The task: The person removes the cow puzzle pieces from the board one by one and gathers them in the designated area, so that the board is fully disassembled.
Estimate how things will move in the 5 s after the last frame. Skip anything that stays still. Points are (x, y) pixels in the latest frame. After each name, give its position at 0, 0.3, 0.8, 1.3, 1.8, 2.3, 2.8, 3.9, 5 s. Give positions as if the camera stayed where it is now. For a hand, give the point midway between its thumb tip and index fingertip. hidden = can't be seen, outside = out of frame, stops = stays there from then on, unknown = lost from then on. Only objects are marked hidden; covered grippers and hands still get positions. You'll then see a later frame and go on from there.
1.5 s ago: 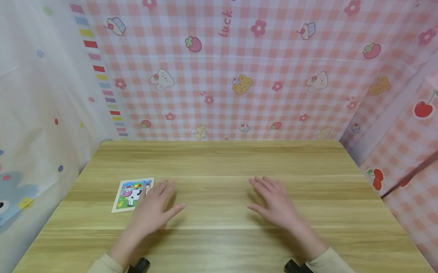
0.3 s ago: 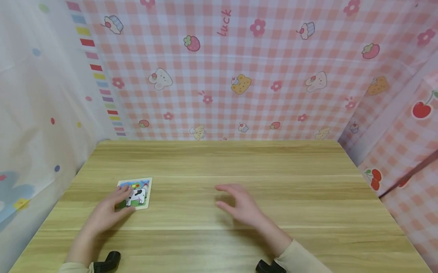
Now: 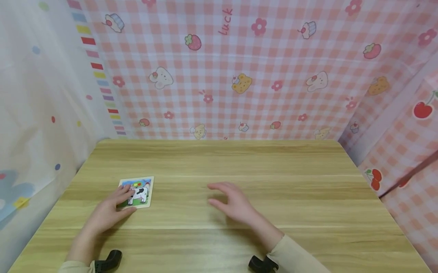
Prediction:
wooden cow puzzle board: (135, 193) (146, 193) (169, 193) (191, 192) (208, 192) (222, 193) (224, 193) hidden hidden
blue puzzle piece with pink patch: (127, 183) (139, 183) (162, 182) (183, 182) (199, 182) (213, 182) stops
blue puzzle piece with yellow patch: (138, 184) (149, 184) (171, 184) (192, 183) (208, 183) (222, 184) (227, 184) stops
blue puzzle piece with cow tail: (146, 184) (158, 183) (180, 183) (201, 183) (217, 182) (231, 182) (236, 183) stops
left hand: (139, 197) (149, 197) (170, 197) (191, 196) (207, 196) (221, 198) (218, 197) unknown
right hand: (208, 191) (204, 186) (211, 177) (218, 177) (223, 179) (225, 178) (221, 178) (213, 181) (212, 183)

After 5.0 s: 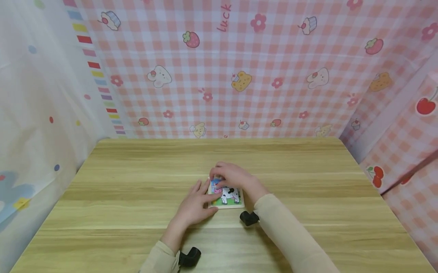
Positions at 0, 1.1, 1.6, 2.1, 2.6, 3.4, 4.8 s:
blue puzzle piece with pink patch: (216, 182) (220, 181) (245, 181) (268, 182) (278, 183) (278, 182) hidden
right hand: (212, 182) (219, 177) (242, 175) (263, 176) (272, 177) (273, 176) (245, 175)

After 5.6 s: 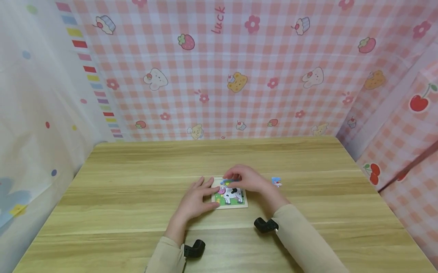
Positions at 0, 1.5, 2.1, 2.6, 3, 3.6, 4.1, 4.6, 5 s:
blue puzzle piece with yellow patch: (227, 183) (226, 182) (227, 182) (226, 182) (227, 182) (235, 179) (265, 179) (286, 181) (291, 182)
right hand: (225, 180) (221, 183) (222, 179) (223, 179) (224, 179) (232, 175) (260, 175) (280, 176) (285, 177)

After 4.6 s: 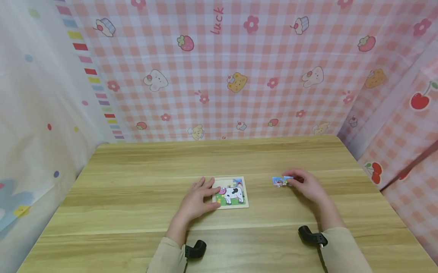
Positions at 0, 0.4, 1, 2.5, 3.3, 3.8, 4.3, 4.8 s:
right hand: (281, 175) (285, 176) (284, 176) (262, 173) (238, 181) (234, 183) stops

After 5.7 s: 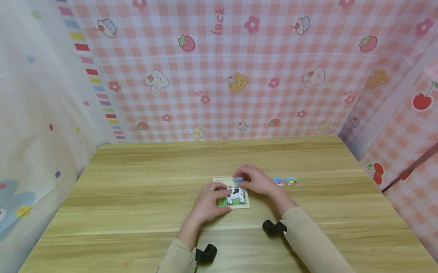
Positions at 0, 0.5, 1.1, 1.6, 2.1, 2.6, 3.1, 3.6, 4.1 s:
blue puzzle piece with cow tail: (239, 180) (245, 180) (282, 176) (300, 179) (305, 180) stops
right hand: (234, 179) (240, 175) (276, 172) (294, 174) (299, 175) (298, 176) (299, 175) (297, 174) (281, 176)

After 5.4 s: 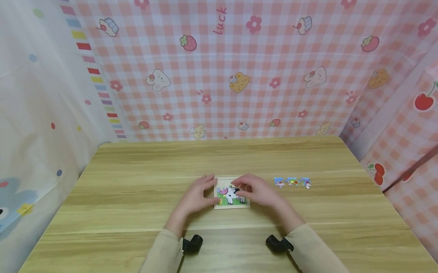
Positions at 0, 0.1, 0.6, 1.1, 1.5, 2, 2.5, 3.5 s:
right hand: (232, 186) (230, 187) (223, 188) (221, 189) (221, 189) (220, 188) stops

